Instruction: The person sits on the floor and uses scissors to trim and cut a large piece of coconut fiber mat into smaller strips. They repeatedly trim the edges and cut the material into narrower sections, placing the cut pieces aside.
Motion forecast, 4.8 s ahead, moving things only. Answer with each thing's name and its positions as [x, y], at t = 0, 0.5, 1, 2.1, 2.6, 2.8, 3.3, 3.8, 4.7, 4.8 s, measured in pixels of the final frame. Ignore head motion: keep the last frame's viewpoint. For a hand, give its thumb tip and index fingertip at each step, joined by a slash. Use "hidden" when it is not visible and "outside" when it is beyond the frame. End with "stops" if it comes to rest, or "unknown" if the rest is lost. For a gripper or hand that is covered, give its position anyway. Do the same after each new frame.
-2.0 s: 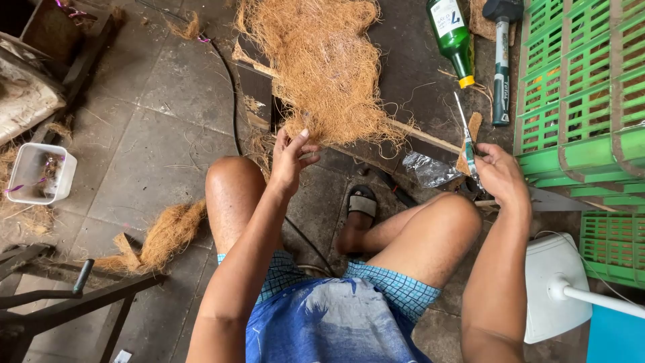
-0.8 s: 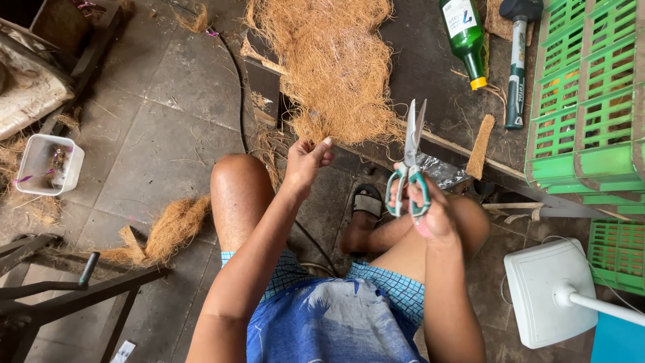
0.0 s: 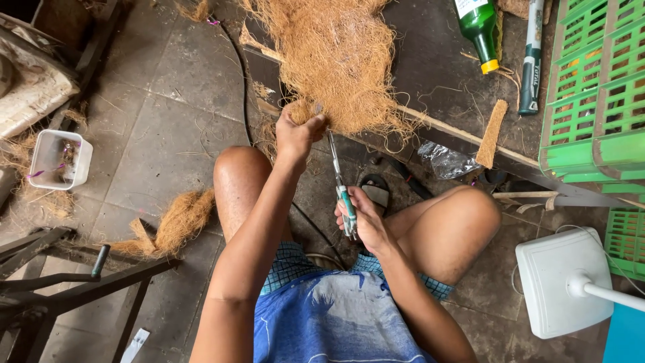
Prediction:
green-handled scissors: [341, 188] [334, 182] [329, 181] [326, 170] [327, 171] [326, 167] [327, 168] [327, 165] [328, 159] [328, 158]
large coconut fiber mat: [335, 61] [332, 65] [330, 68] [333, 71] [336, 74] [336, 73] [334, 77] [335, 82] stops
left hand: [323, 116]/[308, 104] [312, 124]/[304, 113] [310, 129]/[304, 116] [311, 131]/[305, 120] [313, 132]/[305, 121] [313, 130]/[306, 121] [308, 114]/[310, 119] [308, 120]/[310, 124] [321, 115]/[292, 105] [317, 115]/[287, 106]
right hand: [341, 203]/[339, 195] [332, 197]/[331, 190] [327, 195]/[326, 192] [323, 186]/[324, 180] [322, 187]/[322, 179] [323, 184]/[322, 177] [323, 185]/[323, 178] [321, 181]/[322, 174] [325, 174]/[327, 170] [325, 173]/[326, 169]

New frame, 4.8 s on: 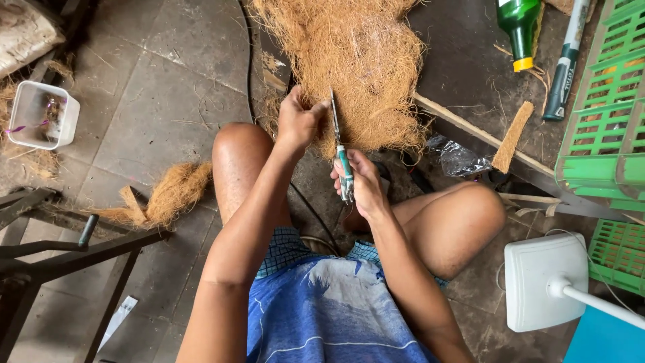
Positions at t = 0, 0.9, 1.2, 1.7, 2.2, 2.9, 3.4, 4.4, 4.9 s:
green-handled scissors: [340, 146] [337, 146] [336, 147] [335, 141] [335, 147] [335, 137] [334, 128] [330, 136] [329, 134]
left hand: [335, 100]/[302, 84] [329, 97]/[304, 79] [324, 97]/[309, 81] [320, 96]/[319, 98] [316, 83]/[302, 82] [315, 87]/[311, 90] [318, 93]/[316, 97] [315, 100]/[311, 97] [313, 104]/[306, 94]
right hand: [336, 163]/[336, 158] [332, 164]/[333, 157] [331, 166]/[333, 158] [331, 158]/[333, 149] [331, 164]/[333, 153] [331, 153]/[333, 145] [330, 145]/[330, 137] [324, 153]/[327, 144] [323, 152]/[326, 143]

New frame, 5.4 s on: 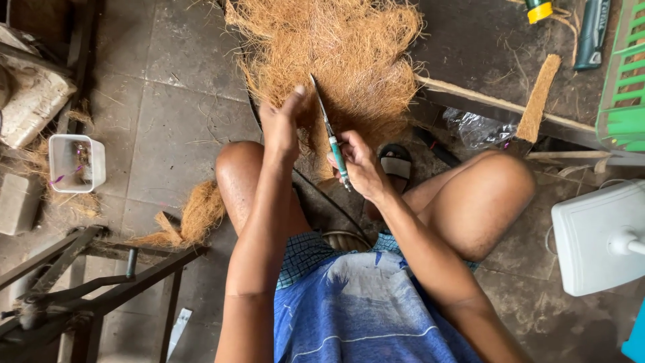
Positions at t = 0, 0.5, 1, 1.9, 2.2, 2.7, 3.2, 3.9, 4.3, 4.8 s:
green-handled scissors: [332, 135] [333, 128] [334, 130] [335, 126] [333, 130] [329, 118] [327, 111] stops
large coconut fiber mat: [343, 63] [344, 61] [341, 54] [347, 53] [346, 51] [344, 44] [347, 36] [345, 40] [353, 44] [347, 46]
left hand: [303, 89]/[277, 95] [312, 89]/[301, 81] [299, 73]/[269, 67] [304, 89]/[291, 67] [293, 56]/[284, 48] [295, 66]/[286, 50] [305, 64]/[284, 37] [292, 56]/[291, 47] [302, 62]/[303, 72] [298, 58]/[299, 72]
right hand: [327, 158]/[330, 144] [330, 146]/[332, 136] [329, 151]/[333, 140] [331, 148]/[334, 138] [329, 154]/[335, 143] [327, 143]/[330, 129] [326, 137]/[329, 128] [331, 142]/[332, 123] [324, 131]/[327, 115] [323, 137]/[326, 118]

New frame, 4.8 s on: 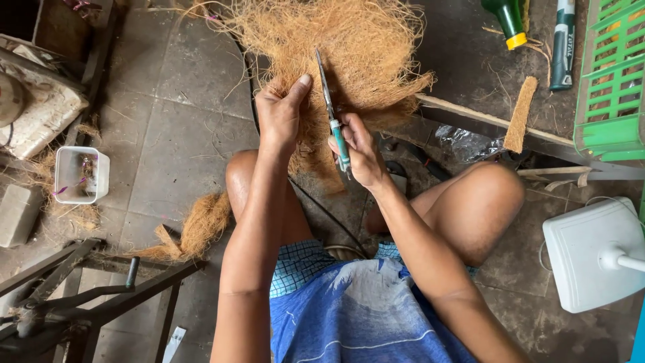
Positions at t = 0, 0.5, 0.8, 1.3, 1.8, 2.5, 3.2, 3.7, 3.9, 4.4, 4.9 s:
green-handled scissors: [334, 119] [330, 101] [330, 102] [331, 98] [339, 77] [321, 35] [332, 47] [335, 55] [342, 51] [355, 63] [334, 36]
large coconut fiber mat: [355, 61] [357, 61] [360, 59] [362, 64] [360, 50] [357, 24] [363, 31] [364, 32] [364, 33] [356, 32] [357, 30]
left hand: [312, 71]/[312, 83] [317, 74]/[316, 83] [314, 79]/[313, 84] [314, 78]/[310, 86] [311, 60]/[311, 58] [311, 35]/[306, 47] [295, 21]/[292, 28] [294, 26]/[289, 26] stops
right hand: [329, 144]/[332, 128] [321, 125]/[325, 108] [321, 124]/[328, 109] [329, 125]/[331, 109] [342, 98]/[341, 96] [313, 56]/[317, 50] [338, 67]/[334, 71] [341, 74]/[348, 75] [358, 68]/[344, 78] [376, 83]/[358, 86] [342, 55]/[335, 62]

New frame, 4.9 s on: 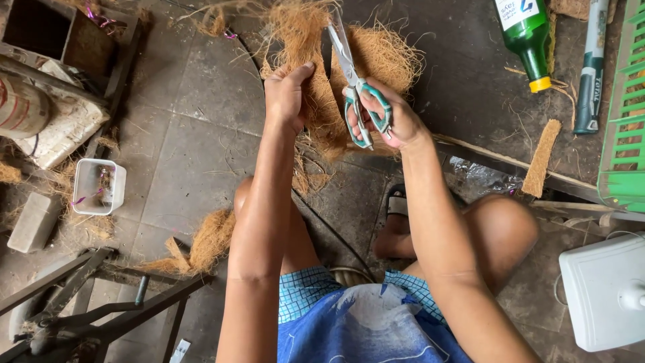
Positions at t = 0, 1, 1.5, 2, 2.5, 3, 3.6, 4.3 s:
green-handled scissors: [354, 82] [384, 48] outside [439, 37] [481, 80] [493, 115] stops
large coconut fiber mat: [377, 73] [366, 115] [384, 89] [410, 75] stops
long coconut fiber strip: [311, 83] [202, 118] [117, 192] [159, 94] [167, 57] [286, 91] [388, 78] [550, 103]
left hand: [312, 64]/[310, 63] [204, 110]/[196, 126] [92, 180]/[95, 190] [200, 119]/[183, 137] [188, 74]/[178, 47] [277, 85]/[287, 40] [318, 208]/[320, 109] [379, 246]/[385, 224]
right hand: [361, 97]/[353, 102] [378, 49]/[373, 51] outside outside [481, 105]/[493, 90] [372, 147]/[373, 90] [422, 51]/[425, 55] [641, 71]/outside

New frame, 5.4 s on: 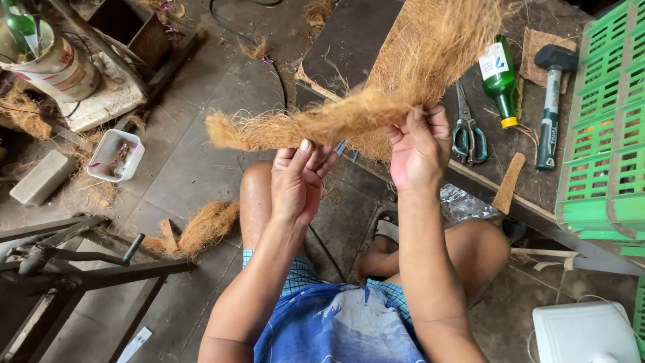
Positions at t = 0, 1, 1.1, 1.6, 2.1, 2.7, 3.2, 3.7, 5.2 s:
green-handled scissors: [466, 121] [466, 121] [466, 121] [466, 121] [466, 121] [466, 121] [466, 121] [466, 121] [490, 151]
large coconut fiber mat: [400, 63] [400, 63] [400, 63] [400, 63] [400, 63] [400, 63] [418, 85] [392, 100] [373, 87]
long coconut fiber strip: [378, 109] [353, 114] [351, 112] [318, 122] [337, 108] [582, 122] [537, 141] stops
left hand: [307, 144]/[306, 137] [334, 131]/[321, 150] [336, 133]/[323, 142] [307, 135]/[293, 139] [333, 142]/[345, 111] [557, 122]/[542, 80] [364, 133]/[351, 114] [371, 163]/[359, 142] [348, 135]/[341, 127]
right hand: [416, 109]/[421, 113] [393, 121]/[382, 127] [383, 127]/[371, 132] [346, 175]/[342, 163] [441, 181]/[434, 153] [583, 135]/[609, 120] [460, 135]/[472, 126] [429, 130]/[435, 116] [478, 172]/[505, 157]

